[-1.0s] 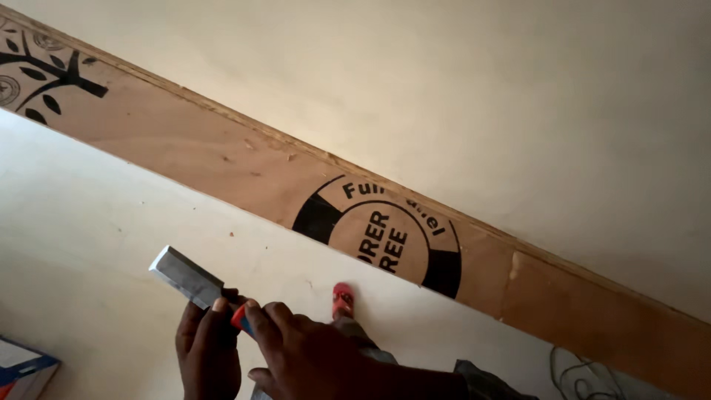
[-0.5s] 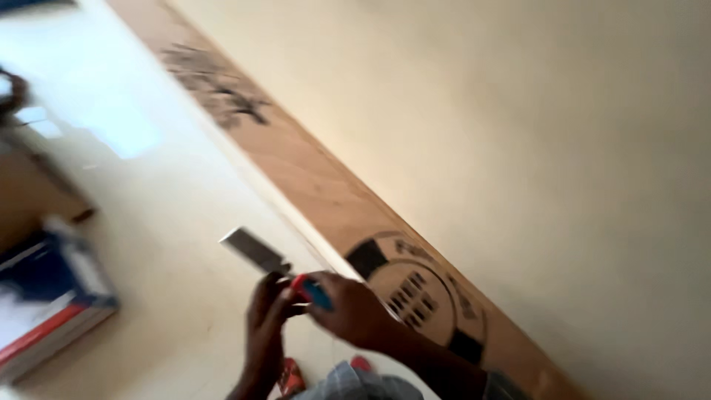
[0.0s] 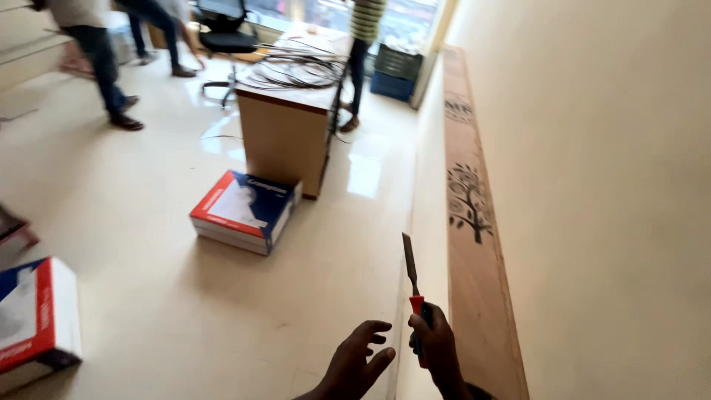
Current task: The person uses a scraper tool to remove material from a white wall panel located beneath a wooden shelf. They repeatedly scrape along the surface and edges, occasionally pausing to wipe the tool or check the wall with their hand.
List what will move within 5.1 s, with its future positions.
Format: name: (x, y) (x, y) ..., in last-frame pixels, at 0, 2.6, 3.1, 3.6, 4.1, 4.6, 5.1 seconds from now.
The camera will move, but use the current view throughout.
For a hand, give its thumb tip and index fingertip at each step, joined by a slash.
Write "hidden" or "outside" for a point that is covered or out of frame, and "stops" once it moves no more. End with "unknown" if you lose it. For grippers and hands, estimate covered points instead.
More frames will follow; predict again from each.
chisel scraper with red and blue handle: (416, 296) (470, 257) (638, 221) outside outside outside outside
left hand: (392, 352)/(385, 328) (481, 200)/(484, 193) (674, 124)/(687, 84) outside outside outside outside

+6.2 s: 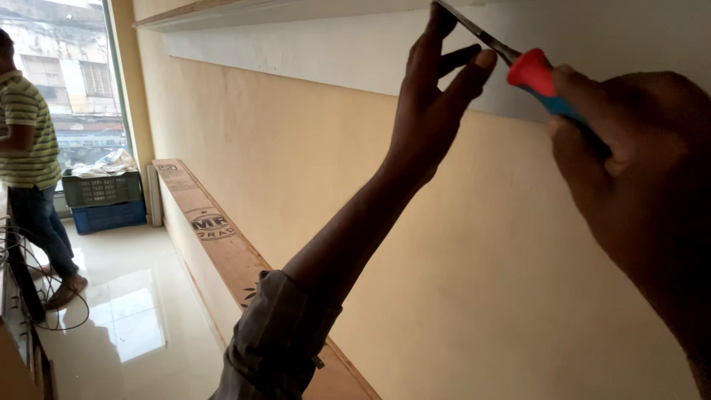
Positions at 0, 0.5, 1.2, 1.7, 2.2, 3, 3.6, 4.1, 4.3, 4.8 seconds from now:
chisel scraper with red and blue handle: (508, 58) (509, 60) (483, 63) (483, 63) (501, 54) (479, 68) (298, 300) outside outside outside
left hand: (490, 61)/outside (480, 62)/(435, 1) (470, 60)/(427, 5) (464, 68)/(422, 3) (486, 65)/outside (462, 69)/(425, 12) (212, 260)/(220, 255) outside outside outside
right hand: (555, 121)/(566, 77) (547, 130)/(555, 78) (526, 126)/(541, 81) (518, 127)/(535, 83) (546, 128)/(560, 79) (519, 129)/(532, 90) (345, 325)/(337, 304) outside outside outside

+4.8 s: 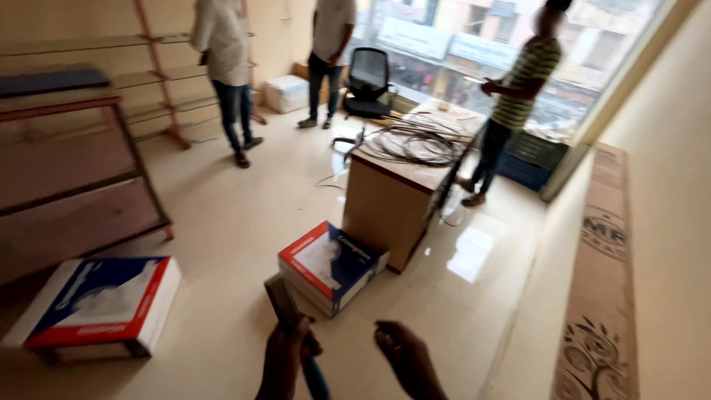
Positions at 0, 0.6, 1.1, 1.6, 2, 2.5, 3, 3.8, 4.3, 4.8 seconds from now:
chisel scraper with red and blue handle: (302, 347) (203, 377) outside (320, 359) (389, 366) (445, 348) (440, 350) (422, 347) (424, 347) (396, 318)
left hand: (305, 320)/(311, 319) (196, 345)/(196, 326) (174, 377)/(188, 365) (333, 330)/(344, 326) (403, 337)/(413, 335) (448, 316)/(458, 304) (442, 299)/(446, 294) (414, 276)/(414, 280) (431, 327)/(438, 327) (404, 309)/(412, 312)
right hand: (377, 339)/(379, 327) (353, 345)/(352, 323) (343, 321)/(348, 286) (526, 302)/(554, 297) (604, 366)/(627, 372) (496, 339)/(481, 330) (432, 369)/(426, 380) (415, 367)/(416, 358) (416, 361)/(416, 346) (450, 340)/(471, 324)

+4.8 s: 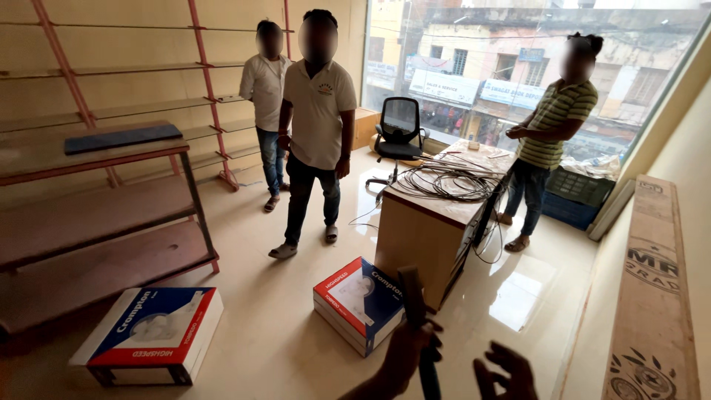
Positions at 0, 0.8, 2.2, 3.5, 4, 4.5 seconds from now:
chisel scraper with red and blue handle: (422, 337) (355, 293) (441, 345) outside outside outside
left hand: (429, 328)/(437, 331) (365, 278)/(372, 265) (453, 323)/(467, 334) (705, 217)/outside outside outside
right hand: (476, 359)/(497, 344) (362, 300)/(377, 254) (436, 365)/(441, 345) outside outside outside

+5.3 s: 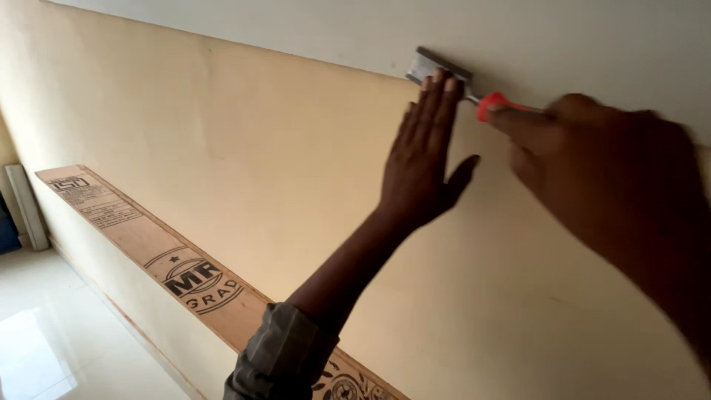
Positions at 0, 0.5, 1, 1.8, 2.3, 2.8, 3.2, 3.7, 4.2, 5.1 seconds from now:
chisel scraper with red and blue handle: (475, 100) (422, 90) (411, 82) outside hidden hidden hidden outside outside outside
left hand: (478, 156)/(451, 82) (437, 151)/(402, 78) (422, 142)/(393, 74) unknown
right hand: (524, 154)/(513, 117) (470, 138)/(457, 108) (436, 114)/(421, 94) unknown

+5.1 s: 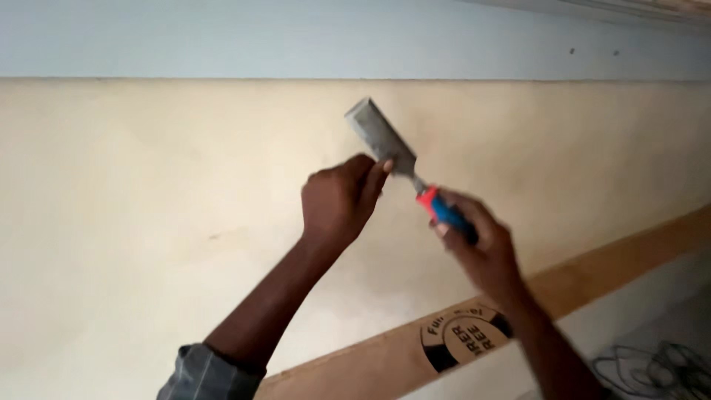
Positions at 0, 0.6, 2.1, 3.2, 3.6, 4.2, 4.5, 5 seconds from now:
chisel scraper with red and blue handle: (418, 184) (432, 0) outside outside outside outside (432, 4) outside
left hand: (388, 166)/(376, 179) (390, 58)/outside (379, 45)/outside (328, 34)/outside (332, 34)/outside (376, 51)/outside (397, 52)/outside (370, 41)/outside
right hand: (442, 224)/(444, 193) (464, 37)/(458, 4) (439, 30)/(428, 3) (404, 8)/outside (399, 7)/outside (437, 27)/(425, 2) (451, 30)/(438, 3) (429, 28)/outside

